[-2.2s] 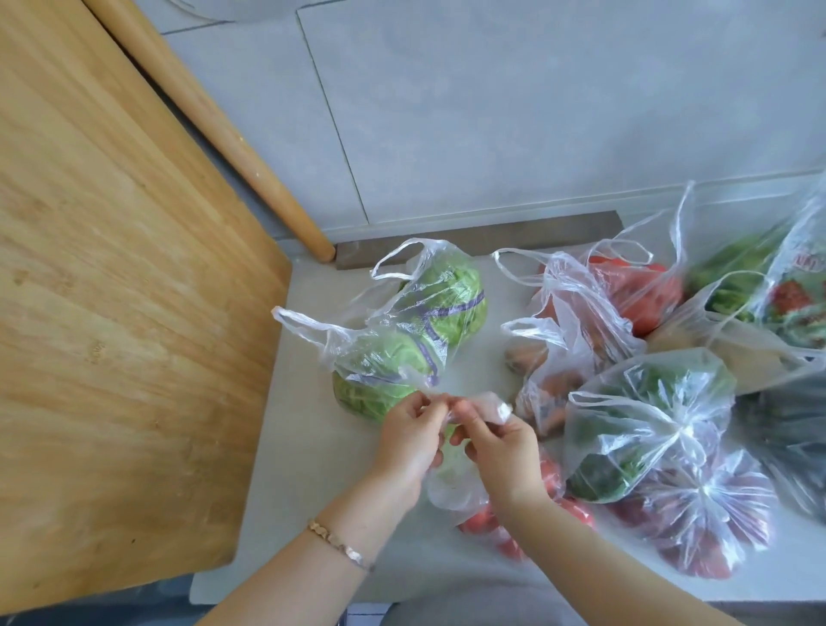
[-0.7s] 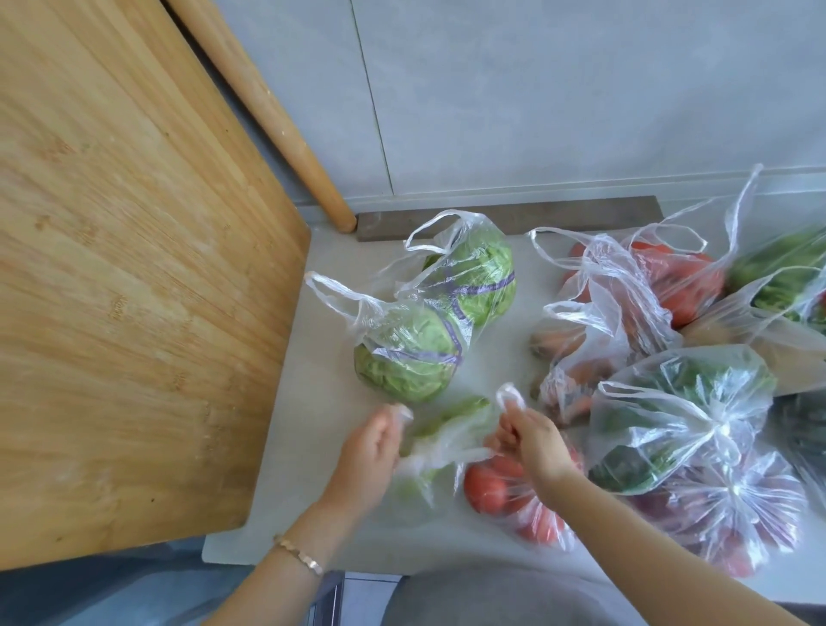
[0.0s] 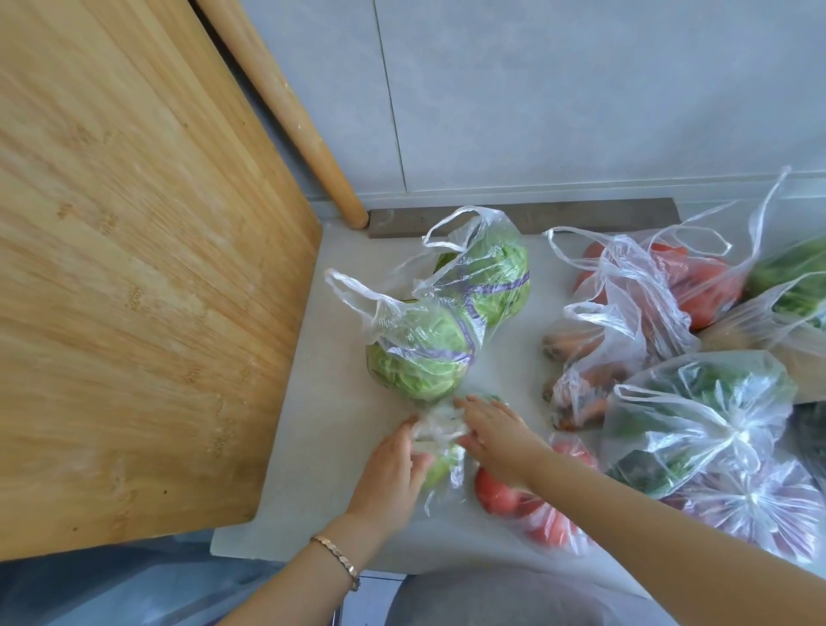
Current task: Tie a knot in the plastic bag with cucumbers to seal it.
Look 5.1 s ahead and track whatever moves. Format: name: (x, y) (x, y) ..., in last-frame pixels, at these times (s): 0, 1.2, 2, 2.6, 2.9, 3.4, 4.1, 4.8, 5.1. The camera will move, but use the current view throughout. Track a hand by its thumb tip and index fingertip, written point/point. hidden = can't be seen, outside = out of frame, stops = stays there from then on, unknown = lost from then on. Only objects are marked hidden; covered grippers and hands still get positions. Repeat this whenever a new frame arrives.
plastic bag of pale green cucumbers: (441, 458) (452, 472) (452, 488) (470, 488) (458, 488) (464, 491) (465, 486) (454, 483) (454, 462)
left hand: (425, 443)/(418, 419) (453, 390)/(467, 397) (484, 416)/(481, 412) (471, 428)/(467, 454) (463, 421)/(485, 434) (473, 430)/(461, 458) (464, 423)/(475, 427) (441, 423)/(447, 435) (407, 353)/(376, 334)
right hand: (456, 429)/(455, 410) (451, 414)/(441, 422) (466, 421)/(455, 437) (473, 413)/(496, 404) (470, 447)/(452, 425) (467, 451)/(457, 447) (481, 449)/(475, 440) (476, 468)/(472, 473) (491, 390)/(474, 376)

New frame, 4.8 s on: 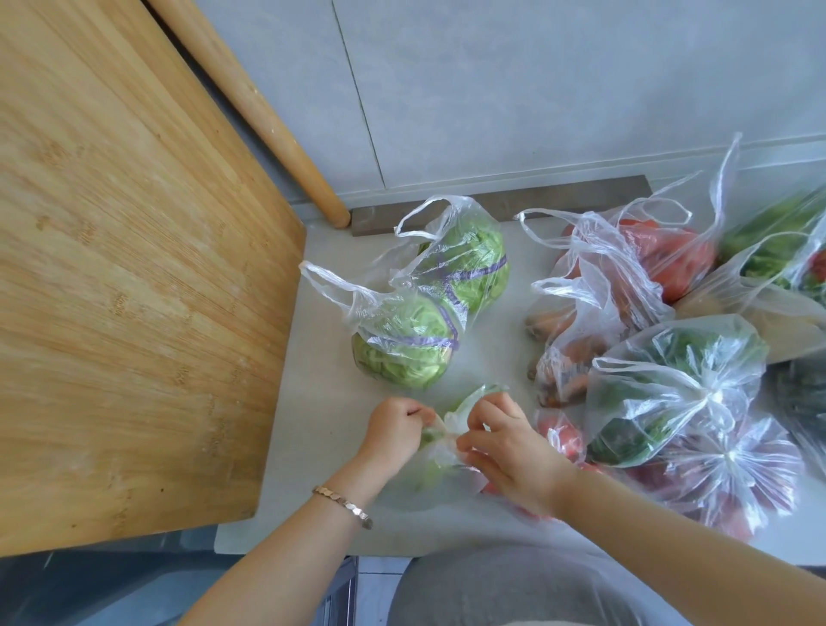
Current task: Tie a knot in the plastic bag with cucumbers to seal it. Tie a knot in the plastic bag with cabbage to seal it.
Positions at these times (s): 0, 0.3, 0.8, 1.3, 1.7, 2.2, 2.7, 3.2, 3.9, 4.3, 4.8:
plastic bag of pale green cucumbers: (441, 462) (439, 443) stops
plastic bag of two cabbages: (431, 302) (431, 302) (426, 309) (445, 344) (447, 335) (459, 331) (452, 336) (444, 344) (439, 341) (434, 339) (424, 339)
left hand: (427, 407)/(434, 419) (388, 341)/(357, 325) (349, 271)/(371, 291) (325, 276)/(338, 302) (357, 268)/(376, 296) (372, 259)/(388, 278) (381, 275)/(399, 277) (433, 298)/(437, 289) (433, 288)/(426, 303) (419, 275)/(421, 283) (392, 256)/(388, 261)
right hand: (461, 445)/(458, 451) (471, 370)/(454, 358) (426, 197)/(434, 236) (484, 224)/(505, 262) (509, 257)/(507, 246) (533, 257)/(552, 285) (495, 214)/(460, 220) (429, 299)/(422, 314) (437, 277)/(447, 302) (446, 311)/(427, 298) (447, 280)/(454, 305)

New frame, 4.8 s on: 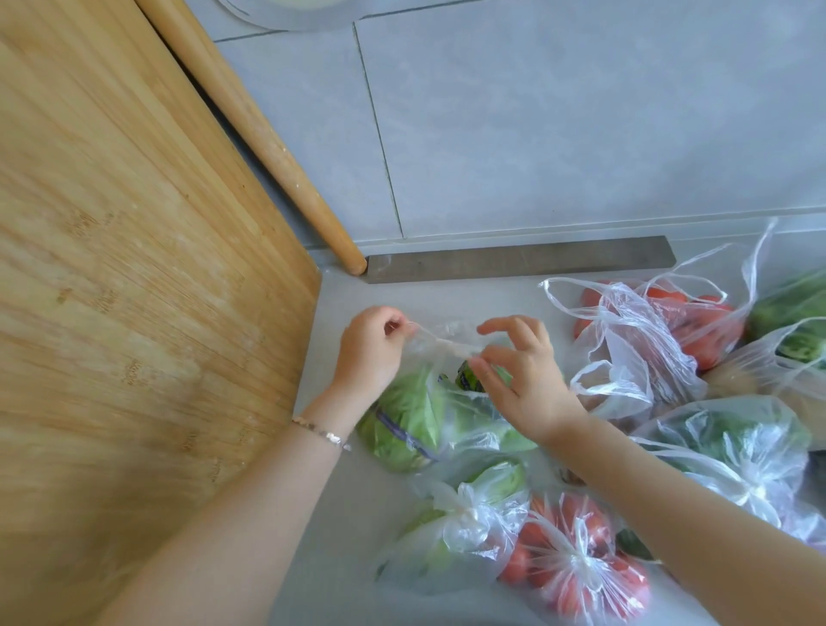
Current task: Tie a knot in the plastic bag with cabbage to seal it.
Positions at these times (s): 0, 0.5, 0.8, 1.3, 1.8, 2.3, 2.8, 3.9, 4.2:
plastic bag of two cabbages: (445, 413) (462, 410) (461, 410) (457, 426) (457, 418) (463, 409) (465, 417) stops
left hand: (413, 321)/(409, 326) (430, 319)/(435, 331) (419, 313)/(427, 332) (452, 347)/(472, 357) (460, 360)/(477, 361) (427, 331)/(441, 334) (470, 343)/(483, 336) (464, 372)/(463, 383) (463, 369)/(462, 378)
right hand: (473, 356)/(478, 379) (492, 416)/(490, 432) (476, 341)/(457, 329) (491, 345)/(479, 339) (487, 333)/(500, 327) (461, 350)/(450, 368) (450, 381)/(474, 400) (458, 359)/(474, 359) (465, 382)/(454, 365)

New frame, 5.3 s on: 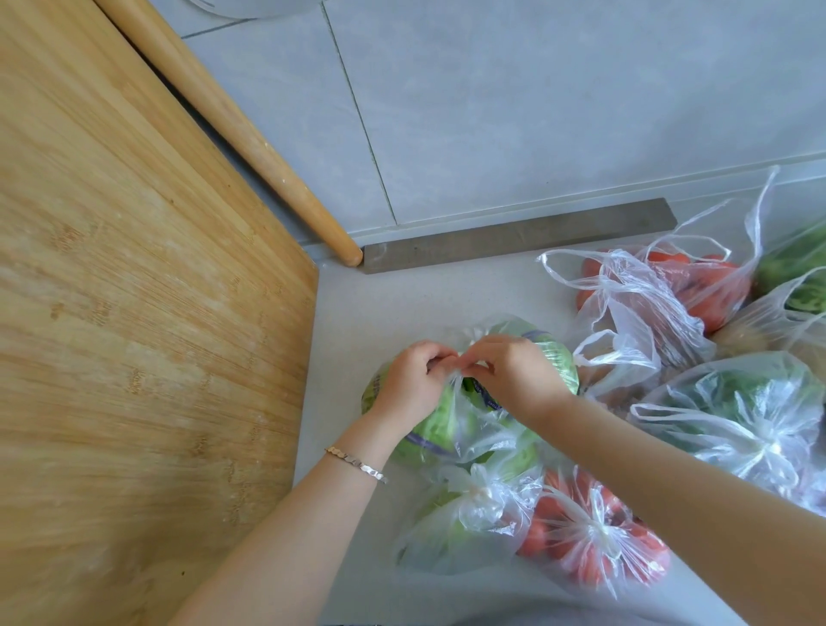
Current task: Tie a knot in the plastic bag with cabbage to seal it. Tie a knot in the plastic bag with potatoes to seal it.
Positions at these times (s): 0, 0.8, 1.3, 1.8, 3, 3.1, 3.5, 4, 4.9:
plastic bag of two cabbages: (467, 403) (465, 389) (448, 383) stops
plastic bag of potatoes: (774, 336) (774, 336) (774, 336) (774, 336) (796, 357) (800, 353) (796, 347) (790, 356) (777, 369)
left hand: (459, 353)/(460, 356) (434, 348)/(437, 362) (605, 352)/(608, 357) (819, 456)/(809, 452) (787, 316)/(793, 308) (780, 307)/(774, 302) (747, 268)/(785, 281) outside outside
right hand: (464, 367)/(457, 367) (480, 386)/(486, 382) (634, 355)/(625, 358) outside outside outside outside outside outside

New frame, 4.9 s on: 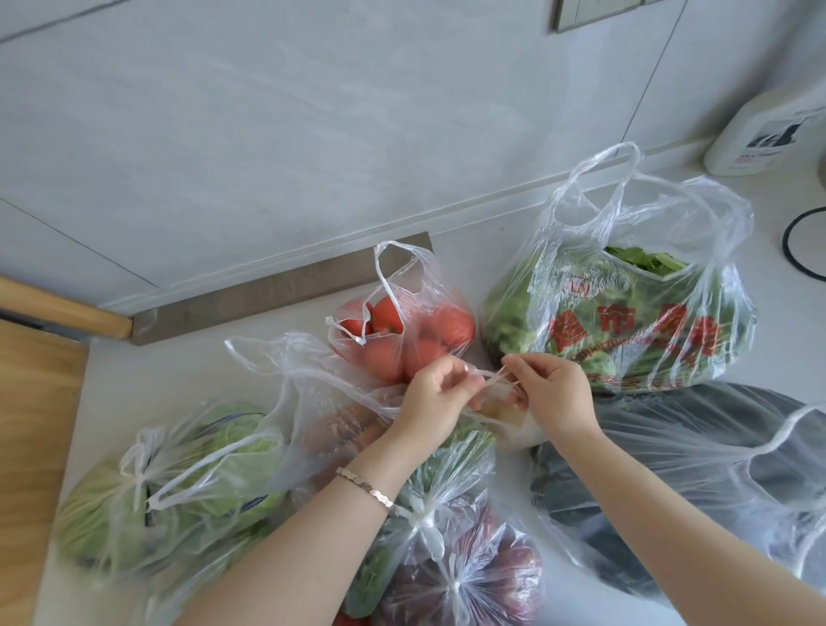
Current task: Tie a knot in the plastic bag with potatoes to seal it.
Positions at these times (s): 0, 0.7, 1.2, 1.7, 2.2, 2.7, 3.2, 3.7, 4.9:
left hand: (484, 376)/(484, 385) (470, 362)/(472, 367) (404, 378)/(401, 386) (439, 355)/(450, 359) (474, 344)/(485, 334) (466, 374)/(461, 359) (490, 379)/(491, 371) (494, 380)/(484, 382) (482, 383)/(480, 394)
right hand: (507, 355)/(497, 369) (492, 368)/(482, 374) (560, 408)/(570, 449) (500, 360)/(496, 354) (475, 381)/(467, 386) (480, 370)/(477, 374) (491, 373)/(491, 384) (478, 377)/(498, 360) (486, 388)/(490, 381)

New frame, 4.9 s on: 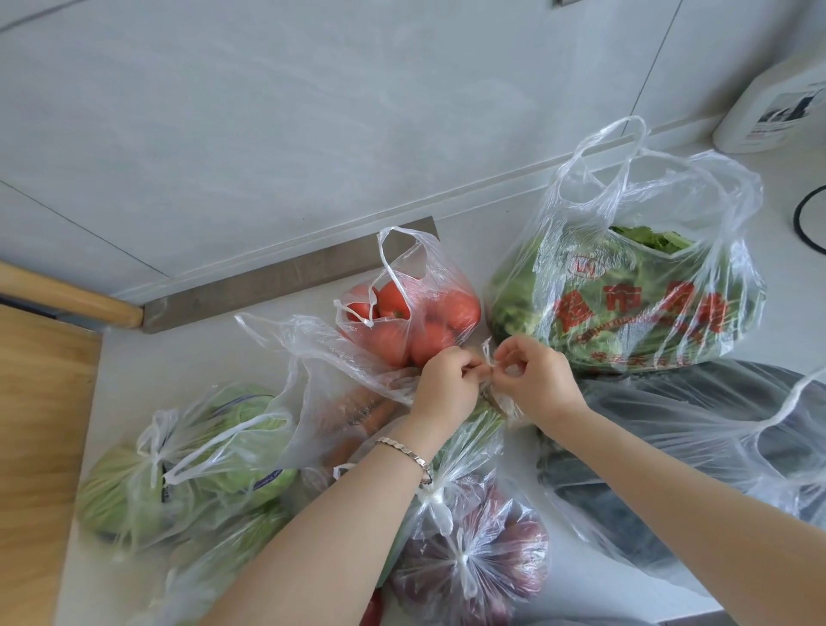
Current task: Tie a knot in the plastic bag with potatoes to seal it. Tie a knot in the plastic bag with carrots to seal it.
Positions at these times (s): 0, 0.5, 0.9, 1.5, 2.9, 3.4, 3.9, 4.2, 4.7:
plastic bag of potatoes: (503, 400) (510, 402) (497, 384) (490, 403) stops
plastic bag of carrots: (346, 410) (346, 410) (346, 410) (346, 410) (262, 519) (297, 510) (323, 482) (330, 470) (328, 473)
left hand: (488, 363)/(486, 374) (495, 364)/(494, 369) (479, 368)/(479, 377) (340, 355)/(340, 334) (210, 419)/(240, 421) (270, 438)/(269, 429) (328, 444)/(279, 474) (311, 431)/(272, 471) (306, 435)/(268, 473)
right hand: (492, 368)/(496, 361) (502, 375)/(483, 375) (521, 413)/(515, 402) (437, 368)/(428, 371) (286, 432)/(256, 441) (300, 427)/(296, 460) (320, 397)/(344, 426) (325, 414)/(324, 392) (342, 468)/(334, 475)

